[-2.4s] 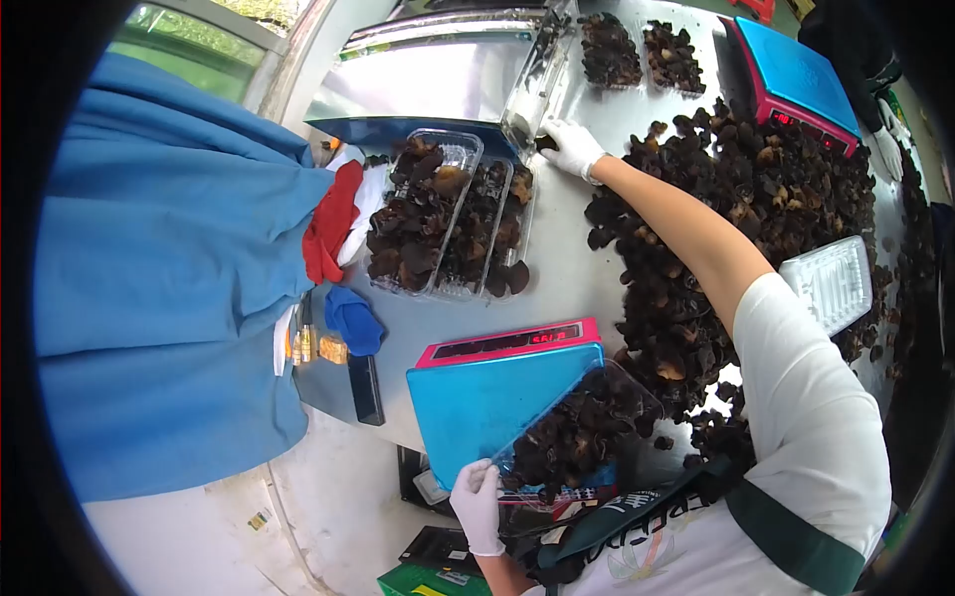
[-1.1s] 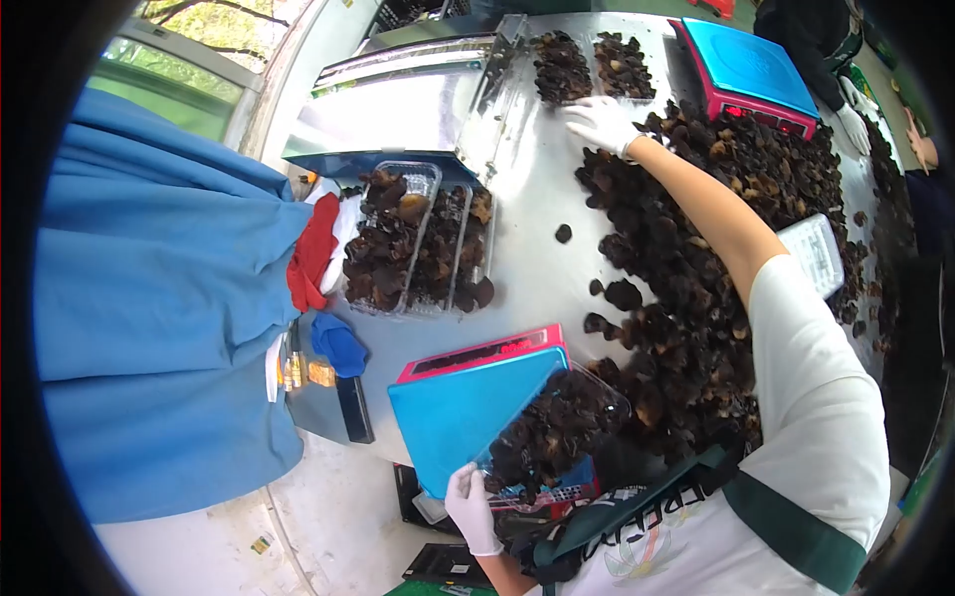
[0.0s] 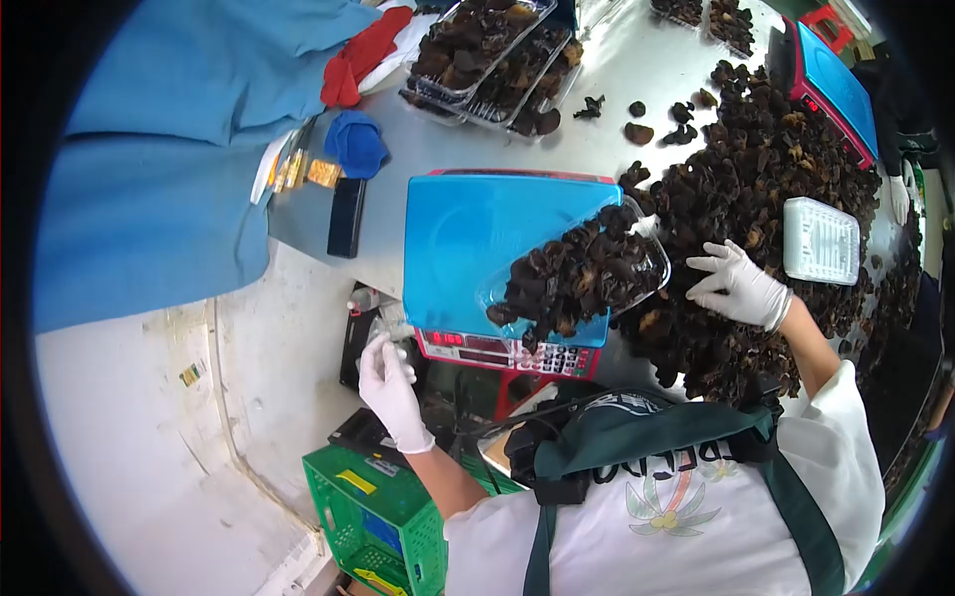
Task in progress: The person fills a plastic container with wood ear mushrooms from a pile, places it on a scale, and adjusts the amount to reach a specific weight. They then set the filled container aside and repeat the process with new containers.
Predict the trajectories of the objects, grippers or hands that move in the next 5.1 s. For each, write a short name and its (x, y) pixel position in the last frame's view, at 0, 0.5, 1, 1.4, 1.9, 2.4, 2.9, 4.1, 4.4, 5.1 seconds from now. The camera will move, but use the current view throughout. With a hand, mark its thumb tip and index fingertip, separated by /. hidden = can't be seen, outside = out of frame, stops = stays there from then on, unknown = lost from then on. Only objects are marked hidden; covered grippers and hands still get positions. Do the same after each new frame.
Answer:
clear plastic tray: (576, 274) (576, 274) (576, 274) (575, 268) (652, 99) (641, 56) stops
stack of empty plastic trays: (821, 241) (821, 241) (821, 241) (821, 241) (821, 241) (821, 241) (812, 242) (828, 178) stops
left hand: (390, 346)/(390, 335) (404, 367)/(401, 354) (400, 364)/(401, 353) (492, 330)/(488, 311) (594, 148)/(593, 145) (607, 85)/(607, 87) (725, 215)/(725, 201) (737, 287)/(740, 275) (753, 328)/(764, 275) (779, 328)/(794, 281)
right hand: (704, 301)/(697, 294) (598, 120)/(594, 94) (660, 225)/(646, 204) (664, 264)/(655, 245) (726, 73)/(712, 66) (692, 40)/(685, 32) (851, 258)/(859, 252) (801, 272)/(801, 266) (798, 304)/(815, 298) (805, 310)/(808, 299)

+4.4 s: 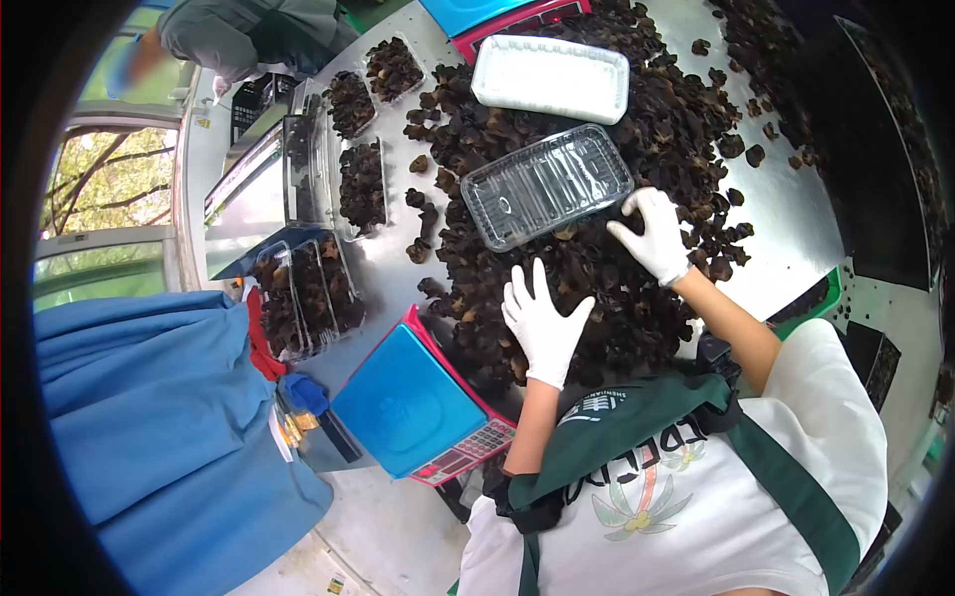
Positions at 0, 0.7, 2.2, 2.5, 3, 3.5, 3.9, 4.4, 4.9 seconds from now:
clear plastic tray: (546, 186) (546, 186) (547, 201) (553, 201) (571, 212) (543, 235) (433, 352) (428, 374) (428, 374)
left hand: (583, 300)/(537, 262) (587, 287)/(553, 244) (493, 257)/(476, 237) (495, 266)/(478, 244) (508, 282)/(491, 255) (497, 310)/(476, 286) (427, 420)/(408, 407) (411, 426)/(393, 419) (525, 343)/(518, 324)
right hand: (613, 226)/(624, 201) (570, 265)/(571, 247) (638, 170)/(626, 149) (642, 176)/(629, 155) (631, 239)/(652, 156) (613, 230)/(619, 175) (492, 324)/(469, 280) (530, 114)/(523, 91) (553, 88)/(552, 83)

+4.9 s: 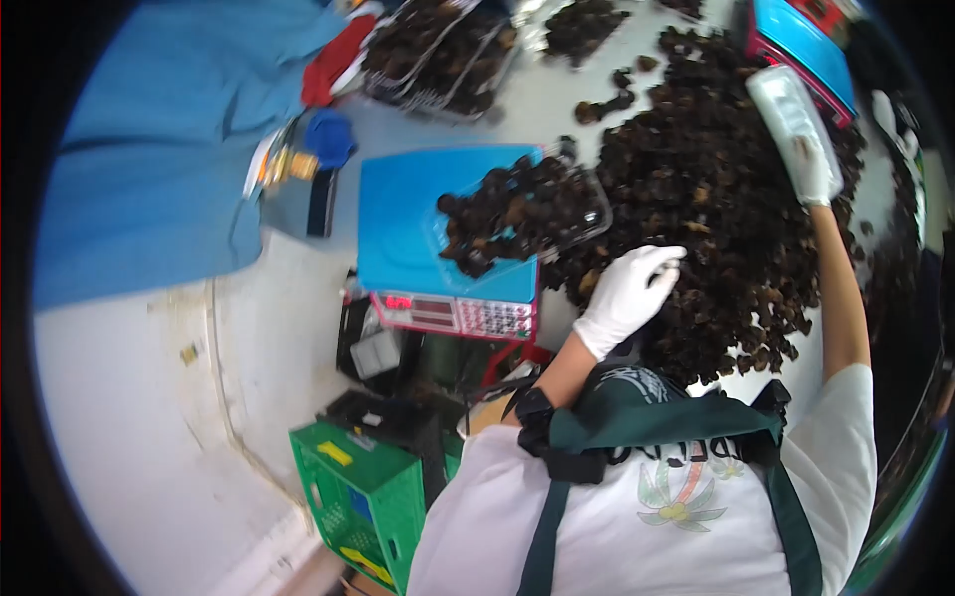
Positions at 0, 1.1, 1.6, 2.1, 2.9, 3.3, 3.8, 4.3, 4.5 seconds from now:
handful of wood ear mushrooms: hidden (681, 262) (697, 270) (720, 177) (720, 177) (720, 177) hidden hidden hidden
left hand: (672, 271)/(677, 252) (695, 283)/(699, 234) (721, 287)/(731, 241) (713, 193)/(712, 143) (681, 291)/(688, 274) (673, 284)/(678, 268) (677, 294)/(683, 278) (655, 360)/(681, 289) (679, 328)/(699, 275)
right hand: (797, 142)/(797, 138) (700, 266)/(716, 254) (735, 270)/(746, 255) (812, 238)/(804, 224) (794, 166)/(797, 160) (799, 168)/(797, 168) (765, 242)/(781, 218) (696, 382)/(738, 337) (690, 330)/(726, 295)

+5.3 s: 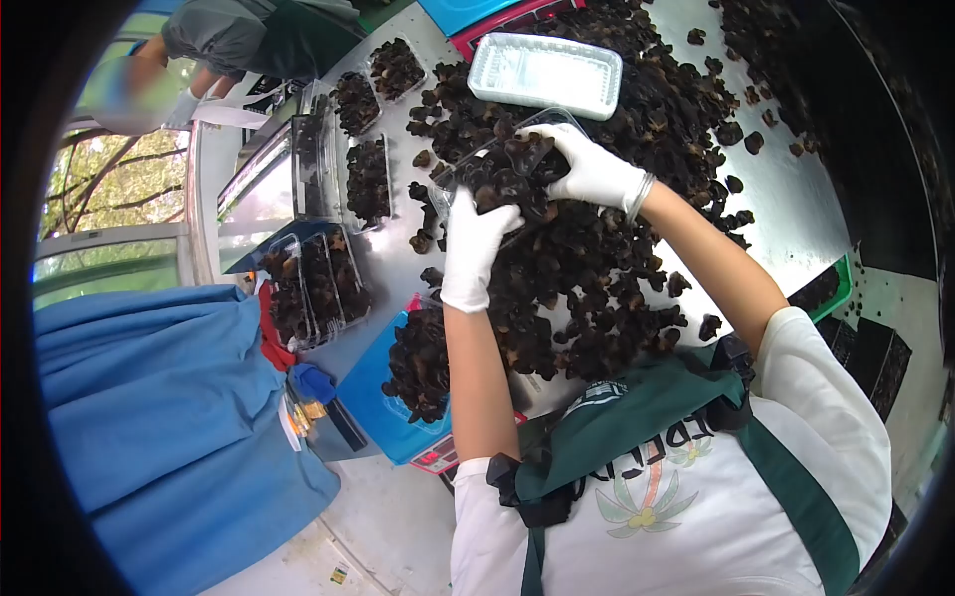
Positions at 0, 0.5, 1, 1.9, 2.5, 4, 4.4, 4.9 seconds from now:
clear plastic tray: (421, 362) (421, 362) (421, 362) (426, 359) (354, 194) (361, 177) stops
left hand: (515, 211)/(496, 177) (509, 273)/(490, 247) (586, 329)/(582, 306) (398, 412)/(397, 404) (344, 252)/(342, 251) (542, 301)/(533, 285) (531, 318)/(520, 302) (522, 326)/(513, 311)
right hand: (558, 192)/(524, 132) (656, 184)/(643, 162) (589, 271)/(580, 263) (458, 307)/(452, 302) (371, 133)/(367, 135) (587, 282)/(576, 252) (555, 240)/(539, 227) (542, 208)/(483, 185)

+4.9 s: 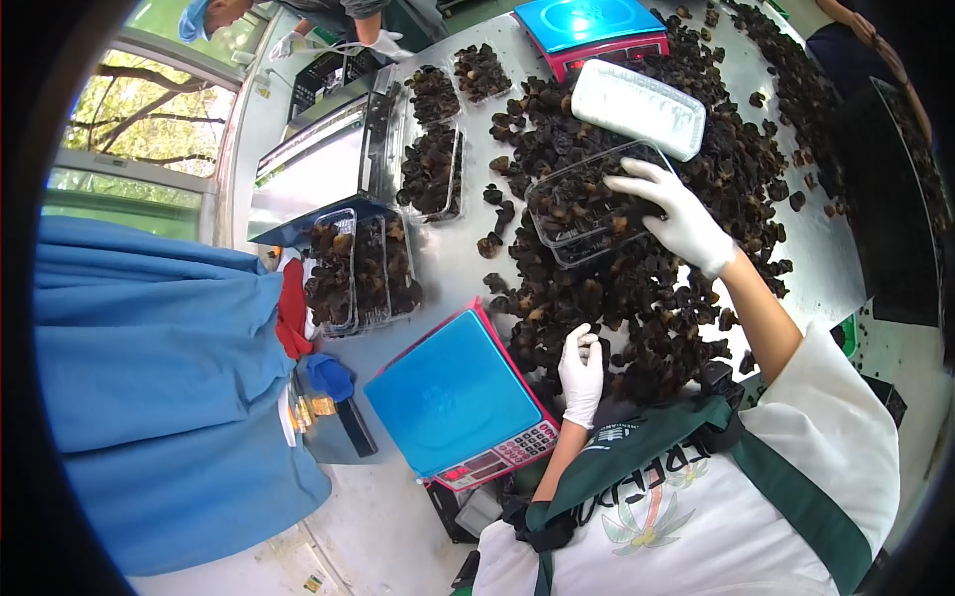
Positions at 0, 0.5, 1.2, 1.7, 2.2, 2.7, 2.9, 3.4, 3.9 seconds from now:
clear plastic tray: (600, 201) (604, 200) (497, 345) (475, 384) stops
left hand: (594, 341)/(586, 325) (541, 233)/(532, 223) (457, 417)/(445, 403) (505, 435)/(478, 426) (409, 482)/(400, 473) (397, 520)/(393, 508) (400, 510)/(395, 497) (398, 504)/(395, 490) (391, 496)/(388, 482)
right hand: (655, 224)/(613, 190) (690, 201)/(693, 179) (566, 315)/(552, 296) (548, 349)/(534, 334) (591, 355)/(578, 347) (596, 366)/(585, 360) (618, 376)/(617, 368) (609, 351)/(599, 346) (572, 345)/(564, 332)

